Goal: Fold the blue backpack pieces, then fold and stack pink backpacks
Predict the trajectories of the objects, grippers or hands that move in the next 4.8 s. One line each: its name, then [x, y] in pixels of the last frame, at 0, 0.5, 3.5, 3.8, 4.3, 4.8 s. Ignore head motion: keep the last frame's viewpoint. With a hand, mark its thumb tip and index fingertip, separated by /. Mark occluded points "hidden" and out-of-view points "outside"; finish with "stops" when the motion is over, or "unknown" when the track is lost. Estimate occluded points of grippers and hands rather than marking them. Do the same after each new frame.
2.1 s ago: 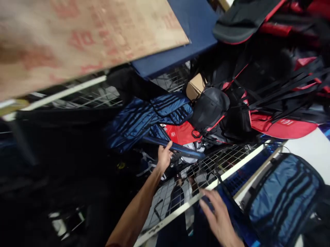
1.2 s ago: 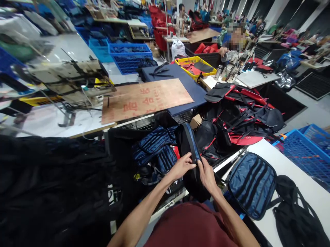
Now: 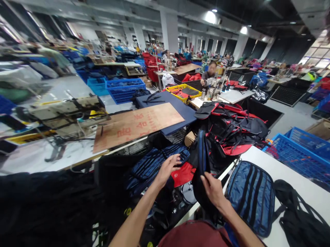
blue backpack piece with black stripes: [203, 168] [197, 166] [190, 182] [213, 188] [251, 187] [250, 175]
left hand: [176, 154]/[179, 155] [198, 185]/[191, 180] [181, 174]/[191, 174] [193, 178]/[190, 175] [228, 145]/[226, 142] [192, 191]/[194, 183]
right hand: [203, 178]/[200, 175] [200, 179]/[197, 173] [213, 189]/[208, 185] [256, 197]/[252, 204] [279, 194]/[272, 200] [271, 175]/[276, 176]

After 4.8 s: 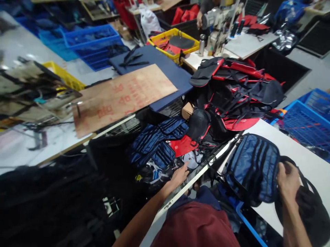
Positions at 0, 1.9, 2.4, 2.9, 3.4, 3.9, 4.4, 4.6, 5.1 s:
blue backpack piece with black stripes: [173, 128] [173, 128] [173, 128] [174, 129] [177, 134] [160, 161] [164, 156] [169, 155] [192, 159]
blue backpack piece with black stripes: hidden [159, 155] [169, 169] [169, 169] [169, 169] hidden hidden hidden hidden
blue backpack piece with black stripes: hidden [188, 144] [190, 152] [190, 152] [190, 152] [190, 152] hidden hidden hidden
left hand: [187, 172]/[190, 163] [157, 162]/[154, 164] [167, 180]/[165, 184] [172, 178]/[172, 181] [170, 170]/[173, 173] [156, 154]/[158, 155] [145, 148]/[146, 150] [178, 164]/[180, 162] [184, 176]/[189, 169]
right hand: [278, 161]/[282, 160] [186, 146]/[188, 147] unknown

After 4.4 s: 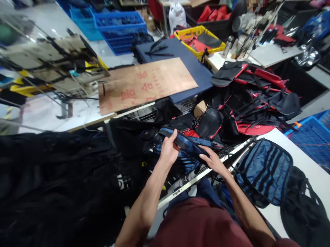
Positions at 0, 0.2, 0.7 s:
blue backpack piece with black stripes: [186, 143] [193, 142] [214, 151]
left hand: [179, 129]/[177, 132] [210, 149]/[208, 149] [211, 162]/[212, 158]
right hand: [202, 153]/[198, 145] [216, 149]/[209, 139] [229, 168]/[226, 159]

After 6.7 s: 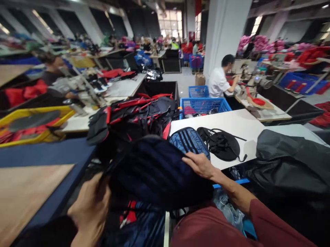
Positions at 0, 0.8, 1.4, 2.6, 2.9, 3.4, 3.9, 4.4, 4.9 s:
blue backpack piece with black stripes: [155, 175] [190, 148] [188, 152] stops
blue backpack piece with black stripes: hidden [148, 246] [148, 246] outside [139, 238] [158, 242] [142, 219] [129, 220] [169, 178]
left hand: [105, 174]/[103, 173] outside outside outside outside [130, 239]/[128, 246] [130, 230]/[135, 225] [136, 216]/[139, 209] outside
right hand: [184, 160]/[187, 165] [200, 142]/[202, 143] [162, 212]/[170, 209] [147, 216]/[153, 225] [136, 232]/[141, 224] [176, 242]/[167, 237] [170, 222]/[165, 219] [149, 210]/[154, 209] [169, 147]/[177, 151]

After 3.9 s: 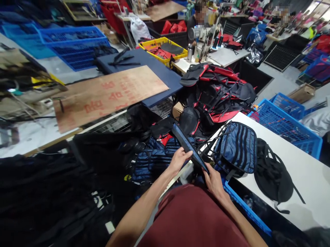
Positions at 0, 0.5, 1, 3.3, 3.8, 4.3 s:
blue backpack piece with black stripes: [190, 149] [188, 142] [222, 147] [217, 144] [239, 159] [213, 141]
left hand: [191, 148]/[189, 148] [205, 147]/[201, 143] [142, 134]/[135, 130] unknown
right hand: [203, 170]/[199, 164] [202, 150]/[199, 152] [245, 128]/[244, 137] [222, 144]/[233, 137] [275, 142]/[266, 137] [255, 158]/[252, 158]

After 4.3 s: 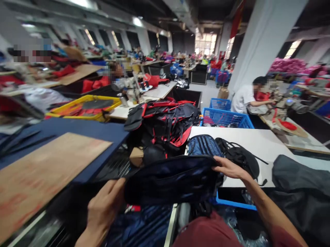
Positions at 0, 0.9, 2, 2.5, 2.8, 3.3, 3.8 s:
blue backpack piece with black stripes: [171, 180] [197, 167] [208, 154] stops
blue backpack piece with black stripes: [161, 198] [161, 198] [161, 198] [161, 198] [156, 200] [137, 204] [130, 217]
left hand: [120, 189]/[129, 185] [158, 190]/[155, 191] [151, 209]/[147, 212] [167, 204]/[169, 206] unknown
right hand: [212, 167]/[212, 168] [220, 160]/[221, 163] [205, 158]/[209, 153] [206, 168]/[209, 157] [208, 168]/[209, 157] [165, 206]/[159, 191] [157, 203]/[150, 201]

